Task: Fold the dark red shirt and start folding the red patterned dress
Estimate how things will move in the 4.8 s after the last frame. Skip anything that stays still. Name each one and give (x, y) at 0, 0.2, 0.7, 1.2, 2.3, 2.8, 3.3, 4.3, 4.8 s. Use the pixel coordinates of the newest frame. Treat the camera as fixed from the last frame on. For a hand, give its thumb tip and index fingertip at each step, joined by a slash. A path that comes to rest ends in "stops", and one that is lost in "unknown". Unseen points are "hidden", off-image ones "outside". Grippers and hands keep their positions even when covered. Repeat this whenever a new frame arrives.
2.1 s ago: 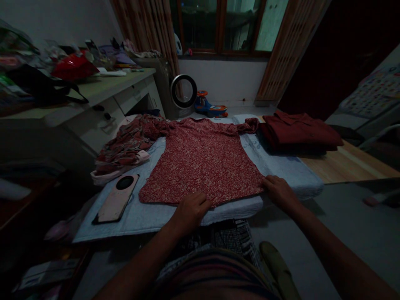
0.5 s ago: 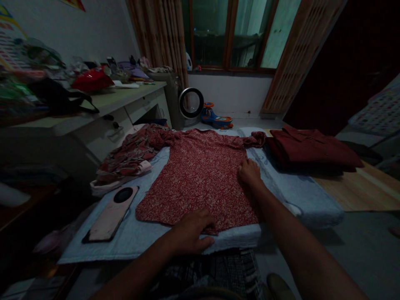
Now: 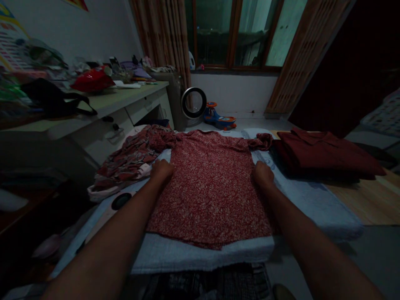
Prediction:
left hand: (174, 163)/(167, 163) (172, 165)/(169, 165) (186, 163)/(188, 159) (186, 174)/(185, 166) (160, 207)/(164, 203) (153, 205)/(154, 194) (148, 207)/(147, 198) (145, 220)/(153, 216) (135, 234)/(139, 235)
right hand: (256, 166)/(257, 167) (256, 167)/(257, 166) (241, 165)/(242, 163) (238, 170)/(240, 165) (203, 239)/(203, 225) (204, 251)/(204, 240) (204, 249)/(204, 238) (204, 250)/(205, 240) (212, 242)/(202, 243)

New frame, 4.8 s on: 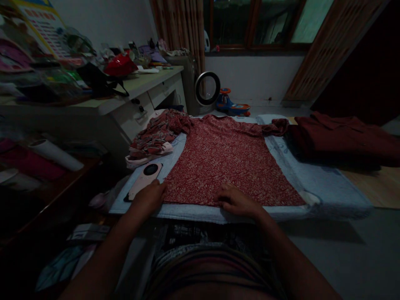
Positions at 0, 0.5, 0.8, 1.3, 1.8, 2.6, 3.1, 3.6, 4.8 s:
left hand: (162, 193)/(165, 195) (215, 197)/(219, 198) (225, 197)/(228, 196) (232, 162)/(232, 156) (232, 141)/(232, 141) (227, 135)/(228, 134) (228, 138)/(226, 129) (228, 137)/(226, 131) (224, 131)/(224, 131)
right hand: (224, 204)/(216, 204) (267, 186)/(262, 187) (282, 188)/(280, 190) (242, 158)/(238, 153) (243, 144)/(244, 146) (255, 124)/(256, 123) (256, 120)/(256, 118) (240, 124)/(241, 123) (235, 126)/(235, 128)

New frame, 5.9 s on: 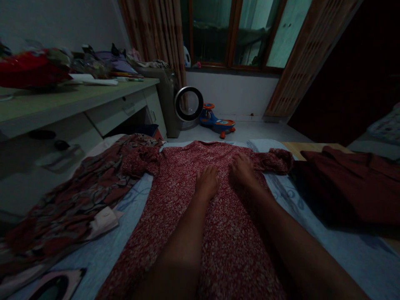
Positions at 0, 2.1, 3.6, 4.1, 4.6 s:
right hand: (232, 164)/(231, 158) (209, 174)/(209, 170) stops

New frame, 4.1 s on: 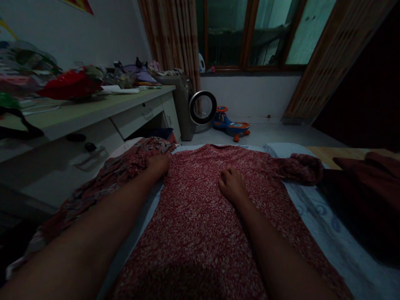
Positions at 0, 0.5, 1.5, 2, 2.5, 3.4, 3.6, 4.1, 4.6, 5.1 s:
left hand: (171, 163)/(167, 163) (191, 155)/(189, 150) (209, 152)/(209, 151) (211, 149)/(207, 150) unknown
right hand: (221, 180)/(221, 175) (221, 180)/(221, 175) (221, 180)/(221, 176) (221, 180)/(221, 176) (221, 180)/(221, 175) (234, 178)/(229, 175) (247, 178)/(246, 173) (250, 174)/(254, 169) (239, 147)/(237, 148) (233, 149)/(237, 149)

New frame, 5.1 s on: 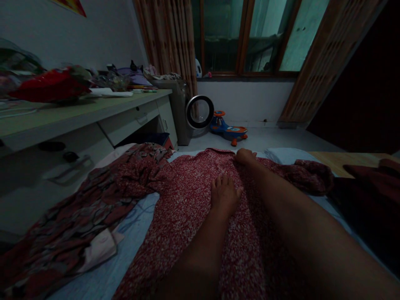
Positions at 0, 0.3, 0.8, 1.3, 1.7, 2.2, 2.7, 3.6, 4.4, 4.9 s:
left hand: (242, 187)/(232, 180) (241, 188)/(232, 178) (240, 189)/(232, 179) (240, 189)/(232, 179) (240, 189)/(232, 179) (240, 189)/(232, 179) (219, 178)/(221, 171) (212, 176)/(208, 171) unknown

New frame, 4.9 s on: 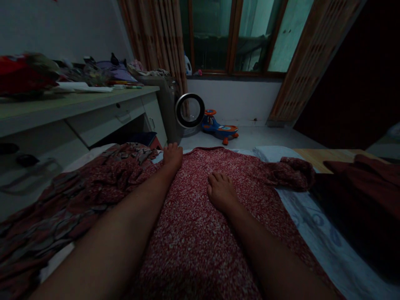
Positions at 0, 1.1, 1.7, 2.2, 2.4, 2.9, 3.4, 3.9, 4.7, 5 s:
red patterned dress: (207, 219) (205, 219) (204, 221) (203, 225) (201, 226) (206, 234) (209, 249) (210, 250) (211, 245) (211, 254)
left hand: (181, 152)/(182, 152) (181, 169)/(182, 166) (184, 191)/(182, 179) (174, 196)/(178, 189) (170, 202)/(172, 193) (177, 216)/(175, 201) (191, 260)/(191, 232) (144, 276)/(143, 243) (186, 243)/(184, 220) (193, 258)/(194, 232)
right hand: (209, 185)/(207, 178) (209, 184)/(210, 176) (209, 184)/(213, 173) (210, 184)/(214, 173) (215, 181)/(217, 170) (237, 209)/(239, 194) (221, 246)/(221, 221) (264, 241)/(261, 220) (254, 224)/(253, 209) (264, 245)/(262, 224)

